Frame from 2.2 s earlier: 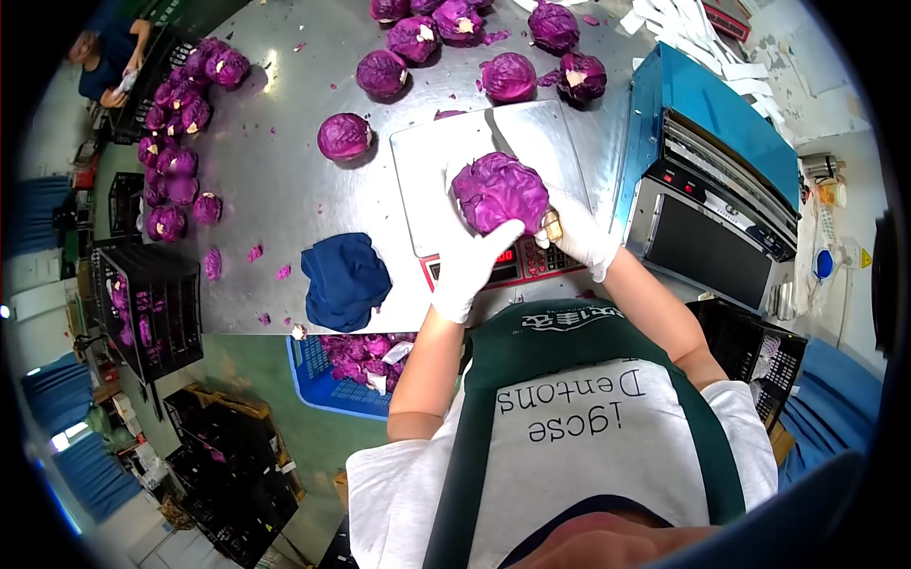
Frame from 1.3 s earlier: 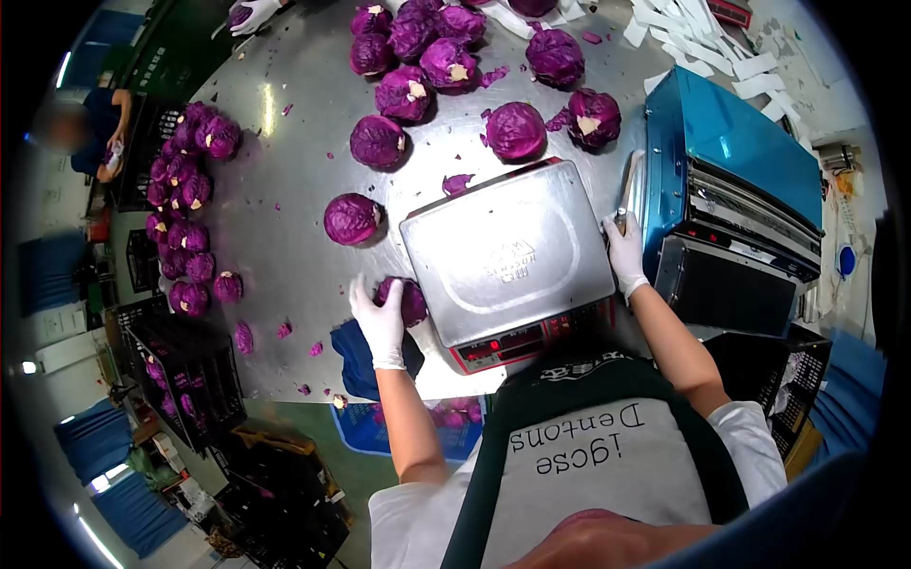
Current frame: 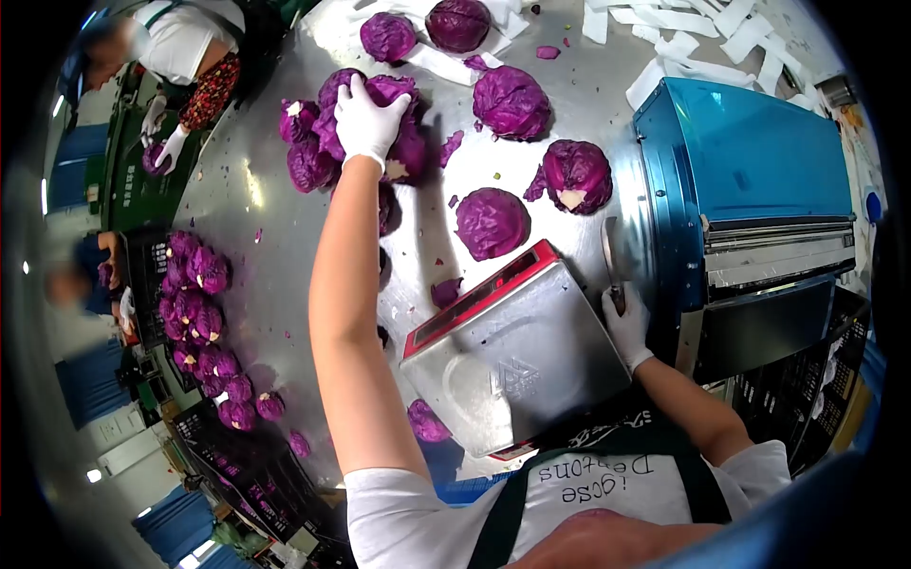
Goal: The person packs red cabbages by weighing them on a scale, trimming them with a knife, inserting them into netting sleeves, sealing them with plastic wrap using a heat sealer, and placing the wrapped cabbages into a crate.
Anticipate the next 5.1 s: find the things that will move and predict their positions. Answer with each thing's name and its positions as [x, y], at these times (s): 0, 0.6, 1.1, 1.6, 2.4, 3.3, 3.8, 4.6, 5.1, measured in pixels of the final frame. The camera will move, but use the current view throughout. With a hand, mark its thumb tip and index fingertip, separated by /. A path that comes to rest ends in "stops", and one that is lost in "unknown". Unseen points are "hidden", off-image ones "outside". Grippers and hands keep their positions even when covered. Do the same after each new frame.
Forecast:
smaller red cabbage: [428, 421] [428, 421] [428, 421] [428, 421] [428, 421] [430, 476] [480, 506] [497, 485] [473, 478]
larger red cabbage: [387, 100] [412, 100] [476, 353] [509, 411] [562, 427] [550, 395] stops
knife with wooden handle: [612, 267] [612, 265] [611, 264] [609, 261] [613, 371] [613, 371] [621, 304] [521, 536] [472, 521]
left hand: [407, 99]/[356, 77] [426, 108]/[380, 85] [498, 382]/[419, 317] [482, 436]/[474, 385] [529, 488]/[524, 450] [403, 509]/[409, 466] [462, 526]/[477, 495] [470, 517]/[476, 478] [511, 496]/[441, 470]
right hand: [605, 295]/[613, 297] [608, 295]/[615, 295] [604, 294]/[610, 293] [603, 292]/[609, 286] [574, 441]/[568, 391] [610, 356]/[607, 325] [616, 299]/[624, 276] [547, 507]/[527, 492] [500, 498]/[485, 479]

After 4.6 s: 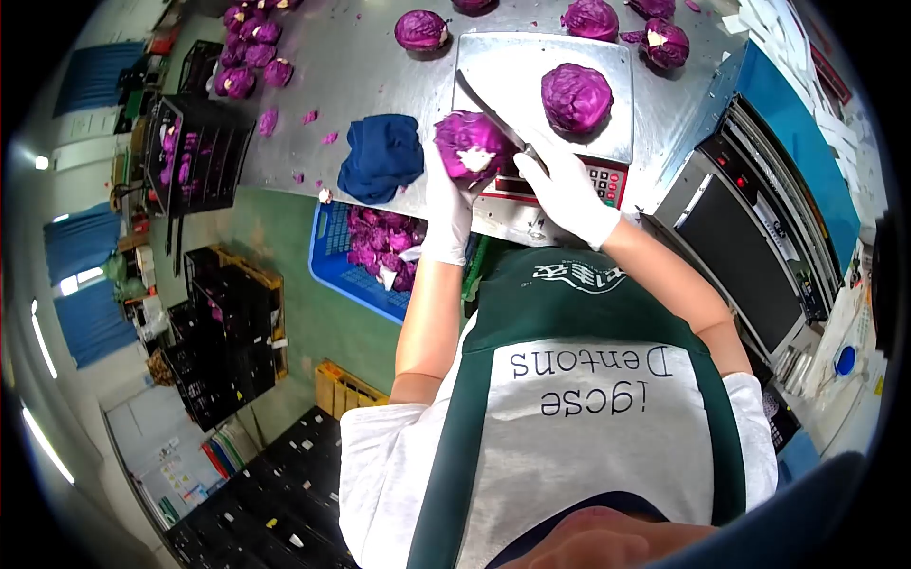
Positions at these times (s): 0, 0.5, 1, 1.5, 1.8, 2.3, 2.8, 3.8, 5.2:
smaller red cabbage: [470, 147] [454, 125] [453, 116] [453, 118] [416, 144] [369, 185] [365, 192] [364, 190] [383, 161]
knife with wooden handle: [501, 122] [455, 98] [438, 110] [461, 99] [417, 104] [330, 123] [281, 186] [307, 149] [384, 124]
left hand: [427, 141]/[456, 128] [480, 155]/[435, 98] [467, 143]/[459, 100] [476, 146]/[442, 100] [428, 175]/[383, 116] [324, 185]/[376, 142] [350, 189]/[366, 164] [336, 191]/[369, 165] [356, 184]/[361, 132]
right hand: [522, 160]/[518, 127] [480, 131]/[481, 106] [469, 131]/[470, 93] [473, 96]/[472, 82] [459, 56]/[463, 24] [360, 161]/[375, 148] [318, 201]/[311, 172] [347, 183]/[344, 157] [399, 125]/[402, 137]

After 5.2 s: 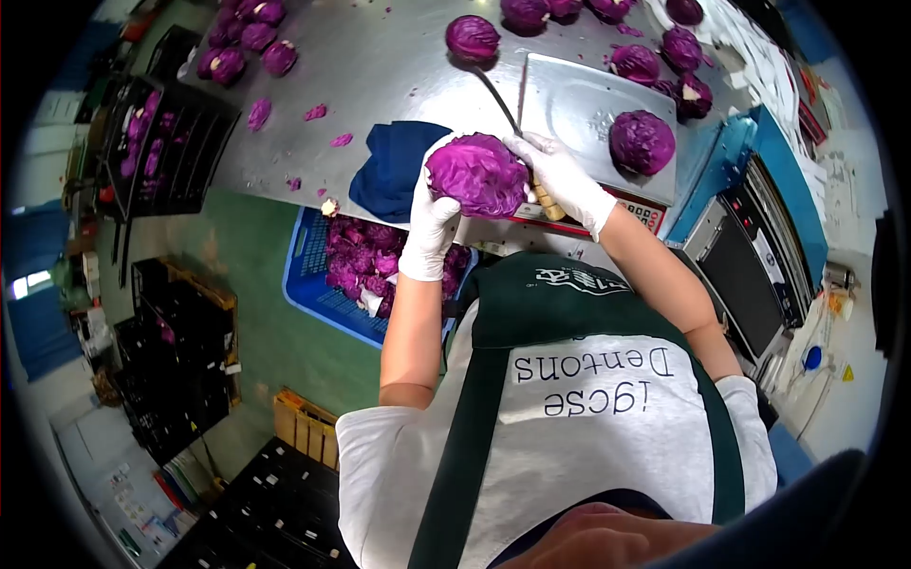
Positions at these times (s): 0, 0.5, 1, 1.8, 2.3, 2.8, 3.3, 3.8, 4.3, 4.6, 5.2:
smaller red cabbage: [477, 176] [533, 135] [536, 133] [428, 165] [438, 178] [444, 181] [400, 189] [421, 193] [437, 181] [456, 202] [464, 205]
knife with wooden handle: [518, 135] [545, 137] [544, 121] [497, 75] [463, 147] [476, 126] [506, 128] [428, 149] [514, 157] [432, 145] [457, 161]
left hand: [470, 201]/[451, 136] [543, 158]/[512, 104] [541, 158]/[518, 105] [424, 184]/[411, 145] [456, 206]/[408, 142] [464, 216]/[423, 137] [407, 205]/[376, 163] [449, 219]/[405, 154] [454, 202]/[418, 152] [454, 204]/[443, 167] [482, 217]/[446, 174]
right hand: [509, 139]/[499, 152] [555, 156]/[562, 120] [557, 143]/[556, 113] [503, 83]/[485, 69] [475, 178]/[481, 170] [491, 187]/[491, 180] [475, 132]/[451, 104] [448, 207]/[456, 185] [517, 249]/[530, 217] [462, 186]/[456, 166] [492, 198]/[486, 172]

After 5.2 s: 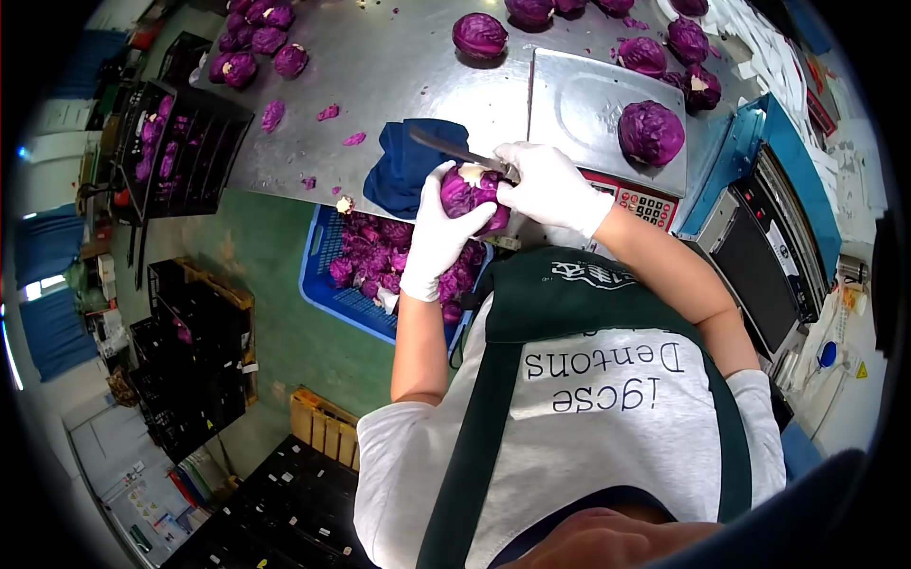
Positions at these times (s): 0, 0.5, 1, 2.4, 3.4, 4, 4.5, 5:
smaller red cabbage: [475, 196] [480, 194] [456, 203] [471, 203] [606, 112] [598, 108] stops
knife with wooden handle: [467, 154] [473, 154] [564, 96] [531, 144] [680, 183] [693, 150] stops
left hand: [493, 208]/[457, 167] [497, 206]/[458, 164] [468, 204]/[442, 176] [423, 194]/[469, 177] [611, 132]/[588, 89] [579, 104]/[543, 75] [575, 114]/[541, 88] [665, 119]/[654, 80]
right hand: [503, 189]/[496, 164] [510, 183]/[506, 158] [528, 131]/[498, 115] [502, 160]/[503, 160] [683, 143]/[685, 133] [771, 105]/[768, 95] [771, 106]/[769, 94] unknown

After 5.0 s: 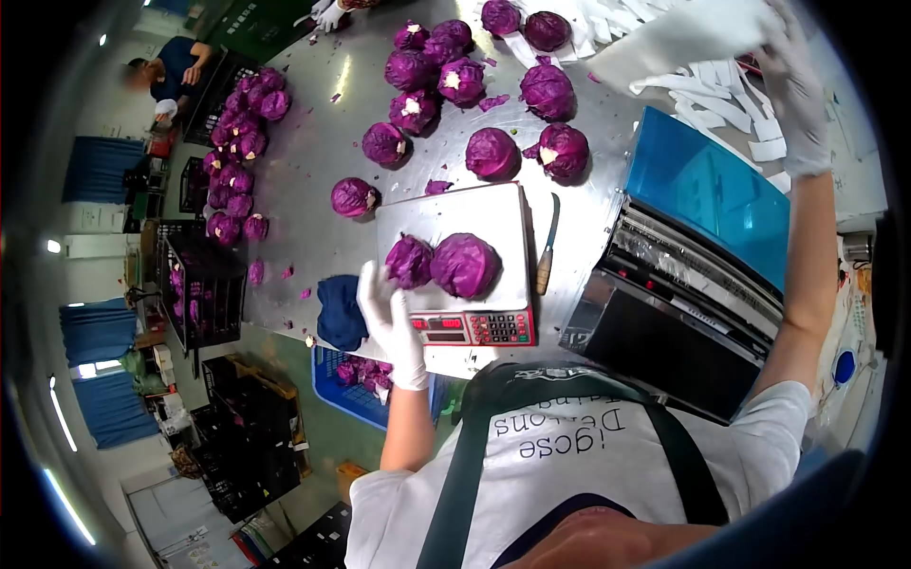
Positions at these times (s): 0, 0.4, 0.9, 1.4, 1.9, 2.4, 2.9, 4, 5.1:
smaller red cabbage: [408, 262] [408, 262] [408, 262] [408, 262] [408, 262] [408, 262] [424, 308] [421, 367] [392, 286]
larger red cabbage: [464, 266] [464, 266] [464, 266] [464, 266] [464, 266] [464, 266] [474, 295] [467, 370] [449, 274]
white foam netting sleeve: [683, 40] [561, 390] [457, 387] [485, 369] [475, 335] [441, 245] [454, 292] [450, 364] [430, 272]
left hand: [398, 294]/[375, 267] [495, 331]/[493, 289] [463, 360]/[472, 355] [456, 378]/[487, 363] [406, 354]/[426, 337] [369, 257]/[370, 248] [393, 285]/[403, 271] [404, 340]/[428, 340] [359, 282]/[360, 262]
right hand: [773, 34]/[759, 5] [510, 319]/[507, 306] [511, 338]/[495, 334] [542, 335]/[520, 324] [551, 325]/[545, 313] [492, 225]/[500, 213] [497, 257]/[486, 259] [484, 330]/[466, 329] [463, 280]/[482, 250]

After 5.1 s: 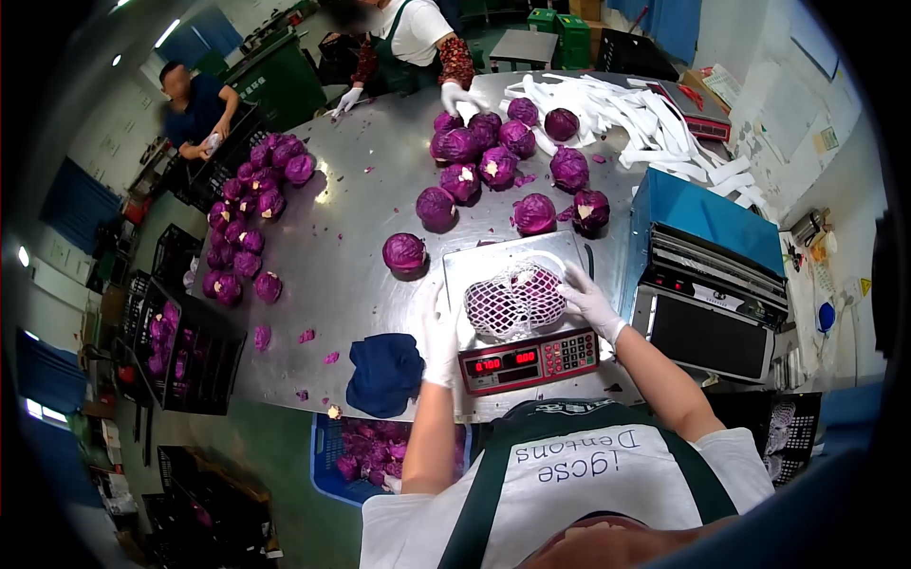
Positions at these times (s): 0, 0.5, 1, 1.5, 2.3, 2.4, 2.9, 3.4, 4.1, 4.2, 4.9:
smaller red cabbage: [491, 306] [583, 248] [744, 204] [739, 202] [739, 202] [739, 202] [739, 205] [723, 368] [712, 387] [696, 399] [743, 409]
larger red cabbage: [538, 294] [617, 287] [738, 232] [747, 230] [747, 230] [747, 230] [748, 223] [716, 336] [709, 348] [693, 362] [745, 392]
white foam netting sleeve: [515, 299] [600, 267] [740, 220] [740, 219] [740, 219] [740, 219] [745, 216] [717, 352] [709, 368] [693, 382] [741, 400]
clear plastic wrap sheet: hidden hidden hidden [746, 256] [777, 203] [726, 213] [745, 216] [727, 345] [724, 371] [704, 387] [743, 400]
left hand: [460, 301]/[451, 289] [584, 237]/[572, 219] [741, 177]/[739, 180] [714, 220]/[722, 215] [749, 129]/[745, 121] [705, 170]/[706, 158] [736, 222]/[733, 212] [711, 354]/[706, 386] [640, 320]/[652, 335] [626, 333]/[635, 348] [706, 392]/[697, 390]
right hand: [560, 290]/[561, 274] [629, 283]/[629, 265] [757, 225]/[747, 235] [779, 267]/[774, 258] [809, 194]/[803, 182] [759, 209]/[754, 189] [754, 236]/[744, 210] [741, 348]/[725, 378] [773, 367]/[766, 368] [758, 386]/[751, 388] [814, 422]/[806, 421]

